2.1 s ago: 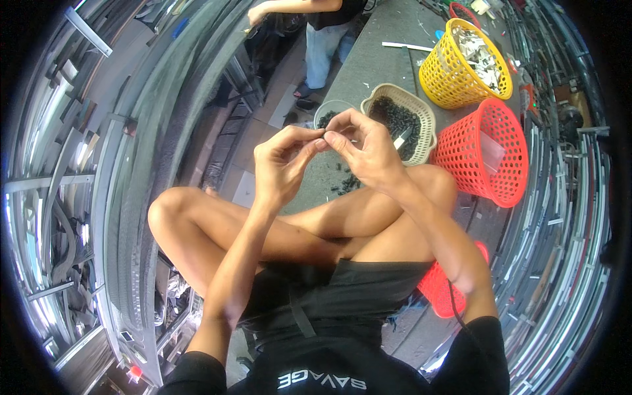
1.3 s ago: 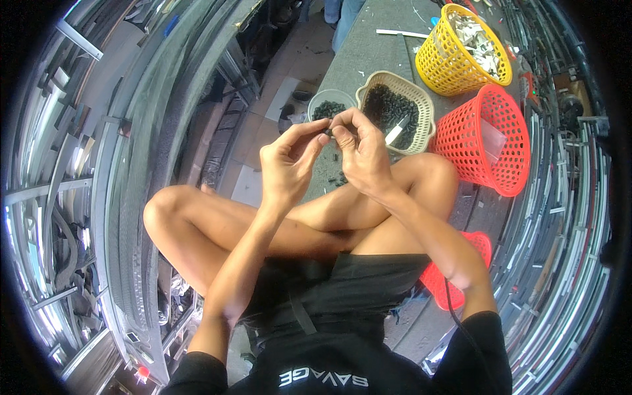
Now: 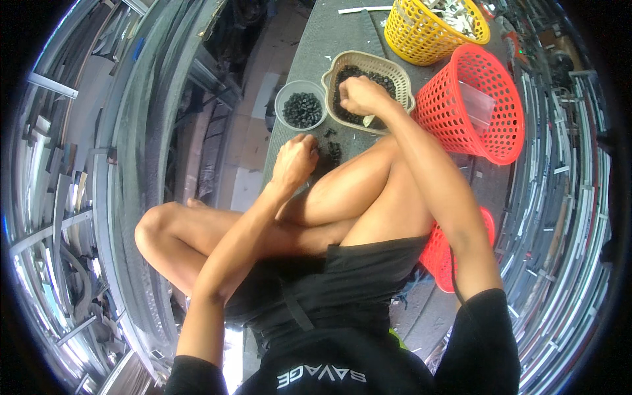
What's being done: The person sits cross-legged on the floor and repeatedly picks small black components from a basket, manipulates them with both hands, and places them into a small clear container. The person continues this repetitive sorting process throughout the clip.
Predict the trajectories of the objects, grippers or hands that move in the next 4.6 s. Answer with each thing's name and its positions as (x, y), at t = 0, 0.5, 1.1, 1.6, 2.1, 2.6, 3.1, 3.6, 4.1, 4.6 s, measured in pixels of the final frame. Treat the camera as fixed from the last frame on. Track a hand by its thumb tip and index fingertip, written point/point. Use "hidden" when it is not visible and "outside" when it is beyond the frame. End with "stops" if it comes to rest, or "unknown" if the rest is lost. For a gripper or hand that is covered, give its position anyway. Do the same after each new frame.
small black plastic component: hidden (311, 144) (308, 139) (309, 141) (308, 136) (306, 137) (305, 137) (300, 128) (281, 122) (286, 122)
left hand: (313, 152)/(312, 143) (309, 144)/(310, 144) (306, 146)/(305, 141) (305, 143)/(309, 134) (304, 142)/(306, 132) (301, 144)/(304, 133) (300, 141)/(304, 136) (298, 134)/(300, 127) (275, 122)/(284, 119) (334, 149)/(332, 148)
right hand: (346, 101)/(346, 99) (314, 138)/(315, 134) (314, 141)/(313, 136) (314, 137)/(312, 136) (309, 132)/(311, 134) (308, 132)/(309, 136) (305, 133)/(308, 138) (302, 125)/(301, 130) (359, 112)/(361, 102) (365, 93)/(367, 91)

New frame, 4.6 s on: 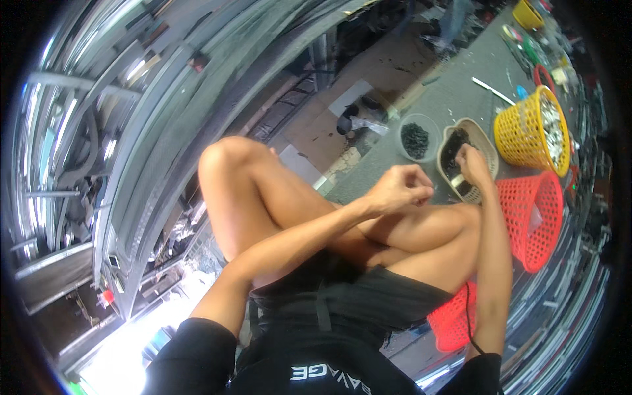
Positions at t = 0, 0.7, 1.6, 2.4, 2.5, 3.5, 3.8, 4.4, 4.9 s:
small black plastic component: (412, 147) (419, 152) (418, 167) hidden hidden hidden hidden hidden hidden
small black plastic component: hidden hidden hidden hidden hidden hidden hidden (414, 189) (419, 210)
left hand: (431, 191)/(427, 189) (418, 156)/(418, 152) (414, 167)/(416, 162) (397, 181)/(393, 174) (398, 180)/(394, 169) (410, 167)/(398, 162) (409, 163)/(397, 159) (415, 191)/(411, 187) (414, 215)/(413, 204)
right hand: (459, 157)/(461, 157) (424, 154)/(422, 150) (423, 168)/(417, 170) (447, 169)/(444, 161) (449, 168)/(446, 161) (445, 162)/(446, 160) (442, 163)/(444, 160) (423, 190)/(422, 184) (423, 209)/(422, 207)

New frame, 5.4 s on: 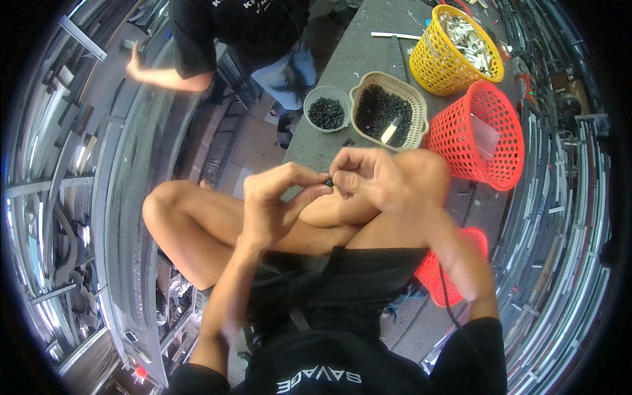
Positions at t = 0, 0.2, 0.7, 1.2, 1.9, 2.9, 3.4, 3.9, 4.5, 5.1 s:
small black plastic component: (329, 182) (313, 150) (286, 143) (291, 149) (294, 151) (301, 154) (304, 157) (308, 161) (305, 159) (314, 157)
left hand: (316, 186)/(318, 174) (312, 154)/(313, 137) (279, 142)/(285, 138) (287, 154)/(283, 149) (289, 156)/(293, 148) (297, 157)/(300, 152) (300, 162)/(303, 156) (305, 165)/(308, 160) (303, 163)/(305, 159) (311, 165)/(308, 154)
right hand: (333, 179)/(332, 185) (376, 117)/(379, 113) (380, 129)/(383, 123) (387, 119)/(387, 119) (380, 110)/(384, 108) (373, 90)/(375, 97) (378, 93)/(377, 94) (377, 118)/(376, 112) (380, 109)/(381, 102) (334, 166)/(329, 149)

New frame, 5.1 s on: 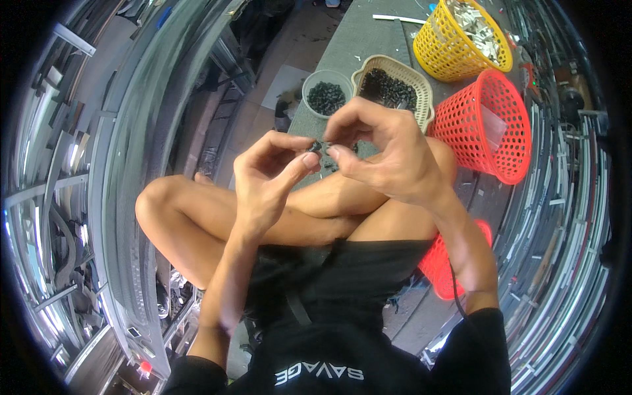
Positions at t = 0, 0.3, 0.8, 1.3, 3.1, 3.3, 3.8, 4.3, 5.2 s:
small black plastic component: (315, 148) (314, 154) (314, 162) (305, 165) (334, 108) hidden hidden hidden hidden
small black plastic component: hidden hidden hidden hidden hidden hidden hidden (335, 139) (328, 183)
left hand: (312, 157)/(308, 144) (314, 167)/(306, 149) (309, 171)/(303, 157) (302, 173)/(295, 155) (331, 117)/(326, 108) (335, 105)/(340, 95) (344, 150)/(345, 144) (330, 143)/(333, 135) (319, 193)/(321, 180)
right hand: (338, 158)/(332, 140) (326, 154)/(324, 138) (327, 163)/(322, 146) (319, 168)/(308, 157) (383, 85)/(377, 76) (396, 87)/(393, 85) (378, 82)/(378, 81) (353, 117)/(351, 110) (334, 186)/(333, 180)

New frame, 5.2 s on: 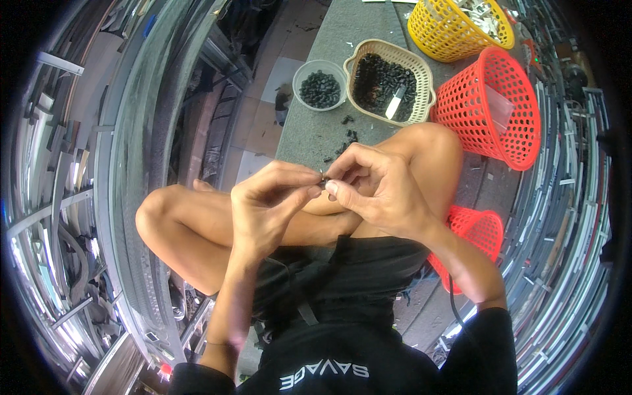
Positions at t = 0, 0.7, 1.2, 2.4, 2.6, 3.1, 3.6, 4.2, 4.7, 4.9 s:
small black plastic component: (323, 183) (326, 187) (300, 160) (301, 159) (302, 159) (298, 159) (296, 160) (305, 165) (292, 164) (292, 168)
left hand: (315, 194)/(315, 181) (321, 196)/(318, 182) (297, 163)/(298, 159) (299, 165)/(300, 153) (298, 164)/(300, 154) (295, 165)/(296, 154) (294, 165)/(295, 155) (301, 169)/(302, 160) (292, 170)/(287, 155) (294, 178)/(286, 165)
right hand: (330, 186)/(328, 180) (335, 192)/(337, 183) (379, 95)/(377, 91) (371, 89)/(372, 83) (372, 91)/(376, 87) (377, 85)/(379, 82) (384, 87)/(381, 82) (377, 96)/(383, 89) (334, 113)/(337, 106) (306, 177)/(311, 163)

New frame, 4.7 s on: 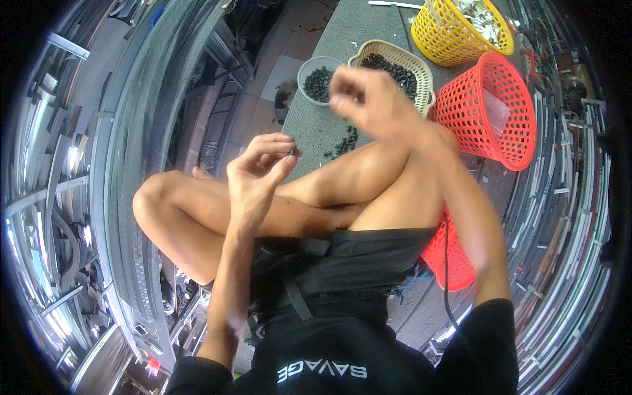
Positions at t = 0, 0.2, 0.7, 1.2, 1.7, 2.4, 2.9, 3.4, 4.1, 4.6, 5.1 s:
small black plastic component: (294, 152) (295, 155) (303, 166) (305, 167) (312, 163) hidden hidden hidden hidden hidden hidden
small black plastic component: hidden hidden hidden hidden hidden hidden hidden (337, 127) (307, 118) (305, 114) (305, 113)
left hand: (294, 157)/(290, 143) (296, 165)/(289, 151) (298, 180)/(292, 160) (295, 171)/(294, 146) (298, 171)/(302, 152) (326, 114)/(328, 105) (339, 124)/(340, 118) (334, 132)/(331, 126) (304, 122)/(298, 120) (304, 119)/(297, 116) (303, 117)/(298, 113)
right hand: (338, 105)/(341, 99) (310, 160)/(316, 147) (311, 168)/(311, 159) (313, 168)/(316, 159) (318, 163)/(326, 160) (380, 96)/(378, 89) (385, 101)/(379, 95) (376, 91)/(377, 87) (388, 89)/(382, 82) (391, 98)/(390, 94) (381, 79)/(387, 85)

